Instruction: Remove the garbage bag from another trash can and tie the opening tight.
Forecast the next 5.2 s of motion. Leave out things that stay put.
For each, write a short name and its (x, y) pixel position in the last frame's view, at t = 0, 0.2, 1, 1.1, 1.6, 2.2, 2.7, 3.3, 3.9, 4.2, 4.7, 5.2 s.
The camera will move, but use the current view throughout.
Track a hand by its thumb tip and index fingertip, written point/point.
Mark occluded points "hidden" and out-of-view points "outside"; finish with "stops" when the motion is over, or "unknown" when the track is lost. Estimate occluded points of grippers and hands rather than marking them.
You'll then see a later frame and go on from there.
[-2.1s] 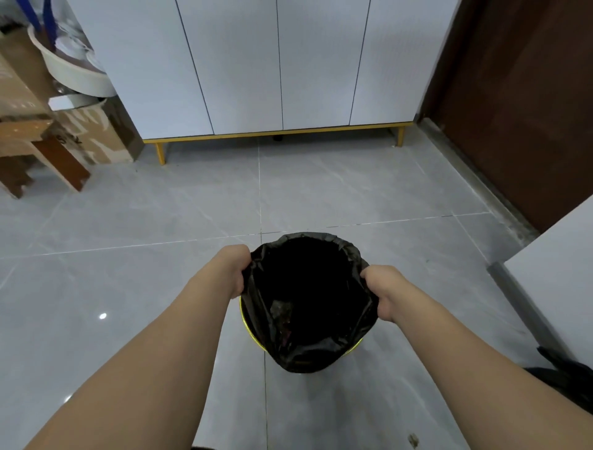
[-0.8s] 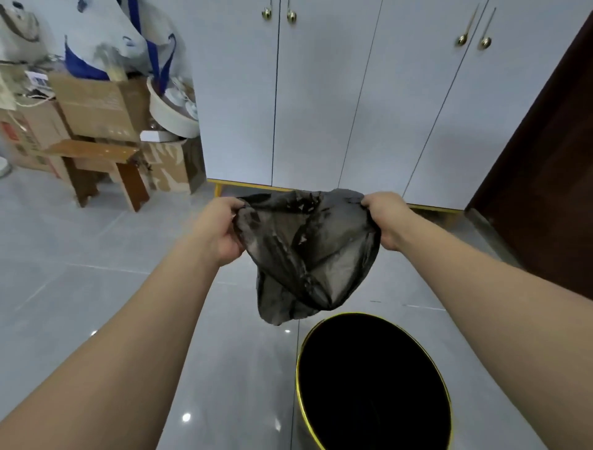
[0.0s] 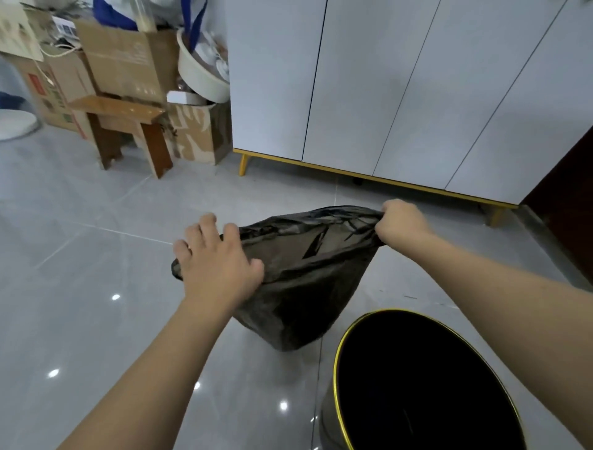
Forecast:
black garbage bag: (295, 274) (299, 278) (296, 320) (293, 325) (295, 323) (293, 318) (291, 283) (290, 284) (284, 297) (294, 308) (301, 318) (292, 315)
left hand: (254, 254)/(231, 233) (333, 292)/(310, 209) (271, 313)/(260, 297) (262, 325)/(254, 316) (279, 357)/(258, 337) (267, 321)/(271, 333) (250, 321)/(246, 309) (255, 304)/(257, 303) (264, 345)/(275, 334) (280, 345)/(270, 350) (257, 294)/(262, 295) (264, 273)/(269, 282)
right hand: (391, 227)/(386, 226) (373, 231)/(375, 229) (349, 279)/(347, 280) (327, 298)/(340, 293) (348, 299)/(347, 295) (322, 309)/(332, 307) (350, 294)/(352, 291) (301, 239)/(293, 244) (295, 266)/(294, 252) (300, 291)/(285, 287) (306, 300)/(301, 308) (271, 274)/(273, 306)

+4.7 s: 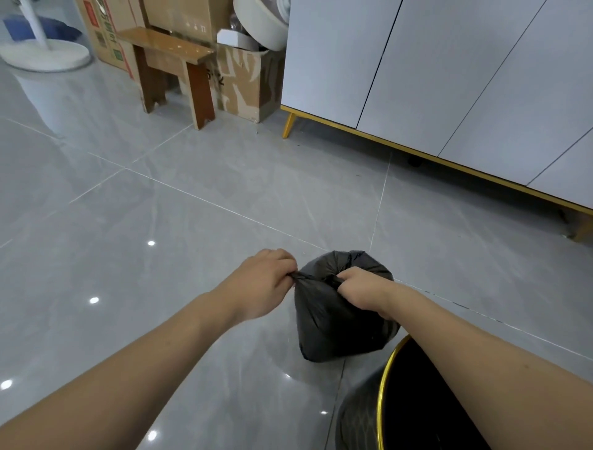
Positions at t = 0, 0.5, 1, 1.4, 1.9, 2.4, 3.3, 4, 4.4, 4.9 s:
black garbage bag: (338, 311) (329, 306) (317, 332) (319, 308) (316, 306) (318, 321) (324, 317) (309, 300) (319, 291) (332, 307)
left hand: (290, 273)/(295, 275) (302, 251)/(307, 262) (302, 267)/(312, 275) (299, 270)/(311, 279) (296, 253)/(304, 263) (319, 282)/(317, 283) (332, 301)/(320, 276) (270, 262)/(276, 267) (254, 256)/(257, 258) (294, 288)/(285, 294)
right hand: (346, 291)/(339, 300) (312, 253)/(307, 290) (321, 314)/(320, 315) (342, 277)/(334, 275) (344, 265)/(332, 266) (338, 269)/(337, 270) (342, 271)/(341, 283) (339, 262)/(362, 281) (356, 281)/(383, 291) (357, 264)/(367, 279)

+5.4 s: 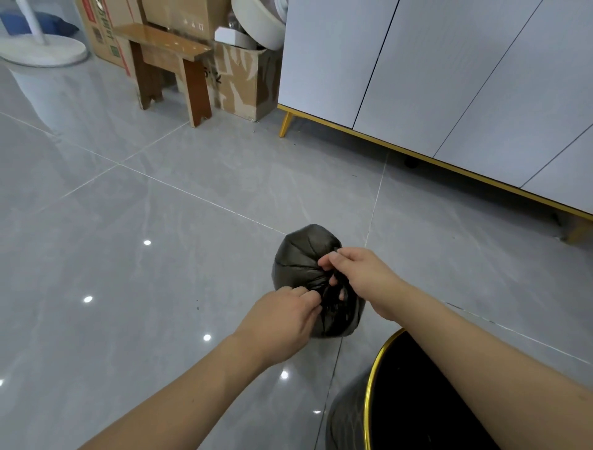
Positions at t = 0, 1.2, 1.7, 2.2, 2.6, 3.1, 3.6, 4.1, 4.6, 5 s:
black garbage bag: (313, 278) (315, 340) (325, 338) (323, 324) (324, 320) (320, 312) (318, 308) (327, 321) (313, 316) (326, 314)
left hand: (320, 304)/(312, 315) (279, 272)/(288, 276) (309, 311)/(300, 313) (291, 265)/(300, 276) (299, 261)/(308, 278) (308, 297)/(301, 276) (286, 281)/(295, 275) (303, 285)/(307, 267) (276, 279)/(289, 269) (303, 287)/(305, 282)
right hand: (331, 254)/(318, 266) (323, 315)/(328, 319) (327, 300)/(327, 301) (323, 280)/(322, 274) (329, 271)/(322, 262) (328, 269)/(328, 275) (328, 273)/(331, 279) (336, 262)/(337, 279) (326, 273)/(336, 279) (336, 272)/(344, 277)

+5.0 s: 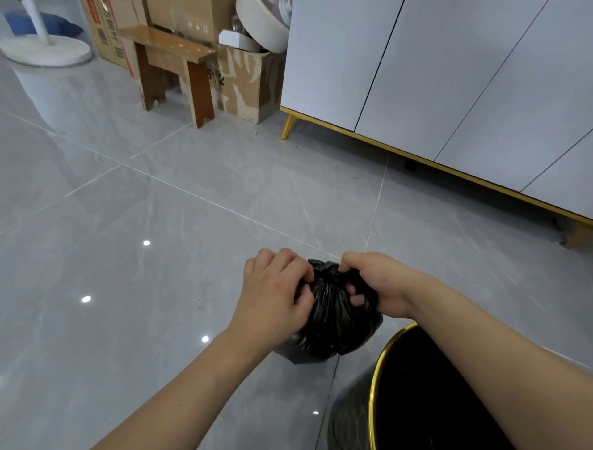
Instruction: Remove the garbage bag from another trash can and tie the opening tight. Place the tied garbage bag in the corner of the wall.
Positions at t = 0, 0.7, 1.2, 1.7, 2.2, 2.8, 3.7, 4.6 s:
black garbage bag: (329, 314) (326, 314) (324, 314) (318, 321) (312, 317) (315, 319) outside outside
left hand: (307, 287)/(308, 282) (283, 280)/(293, 274) (297, 293)/(305, 270) (309, 278)/(304, 287) (293, 278)/(293, 274) (278, 283)/(284, 277) outside outside
right hand: (339, 272)/(347, 278) (344, 280)/(345, 284) (346, 283)/(337, 275) (340, 278)/(331, 275) (338, 275)/(326, 271) (360, 273)/(340, 278) outside outside

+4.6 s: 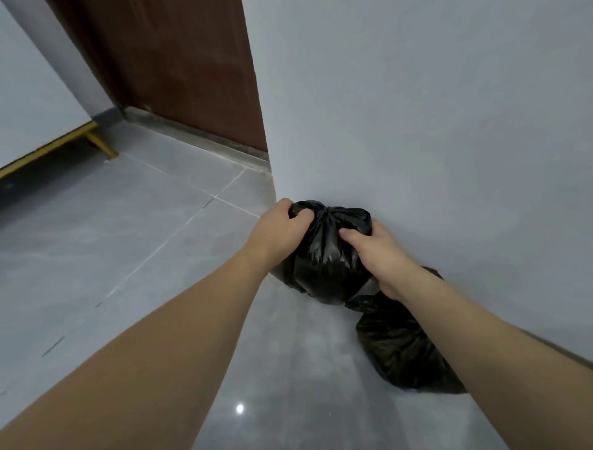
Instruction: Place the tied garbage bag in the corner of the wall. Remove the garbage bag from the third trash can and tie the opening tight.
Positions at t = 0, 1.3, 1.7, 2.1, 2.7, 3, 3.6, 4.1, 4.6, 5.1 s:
left hand: (307, 211)/(303, 218) outside unknown
right hand: (339, 229)/(341, 223) outside unknown

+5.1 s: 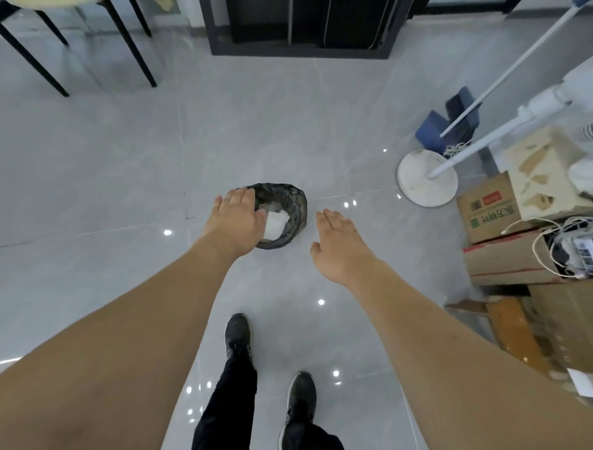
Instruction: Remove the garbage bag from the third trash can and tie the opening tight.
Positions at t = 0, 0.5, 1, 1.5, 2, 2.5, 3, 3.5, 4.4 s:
black garbage bag with white paper waste: (276, 215) (276, 215) (267, 218) stops
left hand: (259, 209)/(249, 188) (247, 172)/(237, 162) (242, 185)/(241, 192) (248, 190)/(254, 200) (244, 195)/(248, 204) (238, 200)/(237, 202) (240, 199)/(240, 198) (240, 209)/(235, 216) (248, 189)/(249, 192)
right hand: (317, 239)/(321, 208) (301, 189)/(309, 174) (297, 200)/(301, 202) (296, 202)/(291, 210) (295, 201)/(292, 213) (298, 203)/(298, 218) (299, 211)/(299, 218) (298, 212)/(294, 214) (295, 207)/(290, 207)

